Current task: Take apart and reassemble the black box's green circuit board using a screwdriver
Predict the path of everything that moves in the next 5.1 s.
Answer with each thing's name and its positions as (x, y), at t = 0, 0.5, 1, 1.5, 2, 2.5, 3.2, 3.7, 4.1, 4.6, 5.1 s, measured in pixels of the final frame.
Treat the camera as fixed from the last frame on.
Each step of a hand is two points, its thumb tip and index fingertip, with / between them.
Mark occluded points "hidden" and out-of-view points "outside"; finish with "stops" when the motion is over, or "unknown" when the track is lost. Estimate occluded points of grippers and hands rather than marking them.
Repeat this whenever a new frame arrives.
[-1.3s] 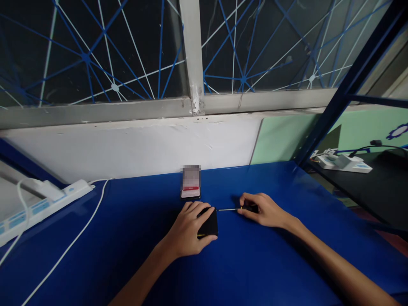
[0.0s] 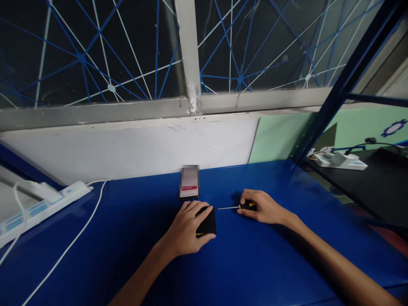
black box with yellow edge: (201, 221) (201, 221) (201, 221) (201, 221) (202, 222) (201, 223) (201, 213) (201, 213) (201, 213) (201, 214) (202, 218)
black and yellow screwdriver: (240, 207) (240, 207) (240, 207) (240, 206) (242, 205) (246, 202) (240, 211) (240, 213) (240, 213) (240, 214) (239, 219)
left hand: (213, 236)/(215, 209) (213, 234)/(216, 208) (213, 235)/(216, 208) (213, 234)/(217, 209) (222, 241)/(225, 215) (222, 239)/(225, 208) (215, 222)/(213, 197) (214, 221)/(213, 196) (215, 221)/(213, 196) (215, 222)/(215, 198) (216, 228)/(217, 205)
right hand: (239, 211)/(244, 208) (239, 211)/(242, 205) (240, 213)/(245, 208) (239, 208)/(243, 208) (242, 208)/(245, 208) (246, 202)/(251, 204) (241, 216)/(246, 221) (241, 217)/(245, 222) (240, 217)/(245, 221) (240, 220)/(245, 221) (238, 217)/(248, 227)

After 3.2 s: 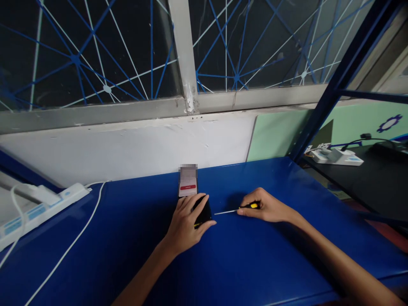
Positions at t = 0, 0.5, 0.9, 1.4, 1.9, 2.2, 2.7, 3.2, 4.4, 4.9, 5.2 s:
black and yellow screwdriver: (238, 209) (238, 211) (238, 211) (238, 212) (238, 217) stops
left hand: (213, 220)/(212, 196) (213, 219)/(211, 194) (213, 220)/(211, 195) (214, 221)/(213, 196) (215, 226)/(215, 204) (215, 225)/(216, 204) (215, 226)/(216, 204) (215, 228)/(216, 200) (207, 227)/(210, 200) stops
right hand: (239, 214)/(244, 218) (238, 215)/(243, 220) (238, 215)/(243, 219) (238, 217)/(243, 219) (236, 215)/(246, 225) (237, 219)/(247, 227) (239, 230)/(244, 217) (238, 223)/(242, 218) (239, 227)/(245, 217) (237, 218)/(242, 220) (239, 226)/(245, 218)

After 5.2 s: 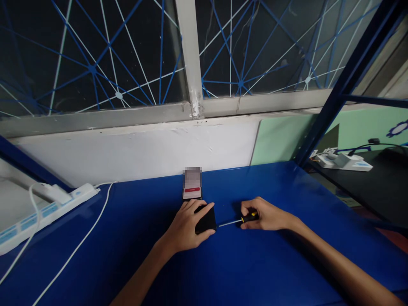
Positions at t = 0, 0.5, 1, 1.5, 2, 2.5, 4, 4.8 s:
right hand: (243, 230)/(250, 221) (240, 219)/(245, 223) (242, 230)/(249, 220) (241, 221)/(245, 222) (240, 227)/(244, 219) (243, 228)/(249, 221) (242, 230)/(245, 220) (243, 227)/(249, 218)

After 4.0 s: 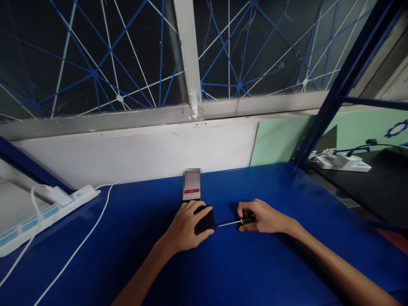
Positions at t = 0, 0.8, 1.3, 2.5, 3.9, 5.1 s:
black box with yellow edge: (201, 220) (201, 220) (203, 221) (201, 224) (194, 237) (205, 232)
black and yellow screwdriver: (241, 221) (241, 219) (242, 216) (247, 205) (248, 203) (243, 213)
left hand: (211, 230)/(214, 209) (211, 229)/(215, 210) (217, 226)/(219, 222) (205, 234)/(213, 212) (192, 217)/(197, 202) (219, 253)/(217, 216)
right hand: (241, 231)/(244, 220) (242, 228)/(248, 219) (242, 224)/(248, 216) (247, 211)/(254, 207) (247, 209)/(254, 206) (241, 217)/(251, 222)

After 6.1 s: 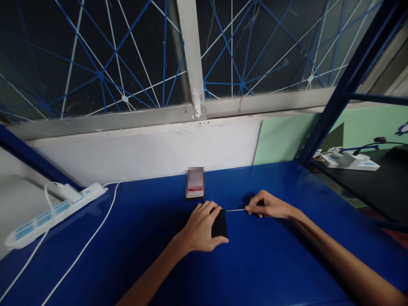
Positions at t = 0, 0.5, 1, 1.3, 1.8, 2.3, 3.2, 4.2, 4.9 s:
right hand: (247, 209)/(254, 218) (245, 217)/(257, 214) (244, 207)/(252, 213) (245, 216)/(251, 209) (245, 210)/(251, 213) (244, 211)/(250, 211) (245, 206)/(251, 211) (246, 214)/(251, 208) (246, 214)/(251, 208)

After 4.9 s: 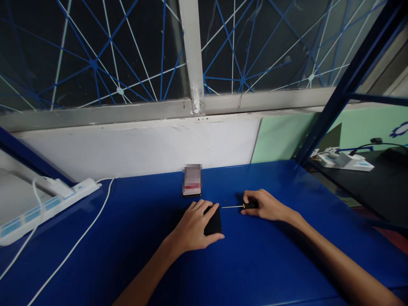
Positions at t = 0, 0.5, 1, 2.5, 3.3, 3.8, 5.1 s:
black box with yellow edge: (207, 222) (207, 222) (207, 222) (207, 215) (206, 214) (206, 213) (205, 218)
black and yellow screwdriver: (243, 206) (243, 205) (244, 204) (243, 212) (244, 210) (244, 210) (242, 217)
left hand: (225, 239)/(222, 207) (223, 238)/(223, 206) (222, 239)/(226, 215) (220, 227)/(219, 199) (220, 225)/(219, 198) (219, 222)/(218, 197) (219, 228)/(220, 206)
right hand: (242, 212)/(248, 206) (240, 209)/(249, 208) (243, 211)/(250, 204) (244, 216)/(252, 222) (243, 215)/(250, 220) (244, 216)/(249, 220) (241, 220)/(255, 225)

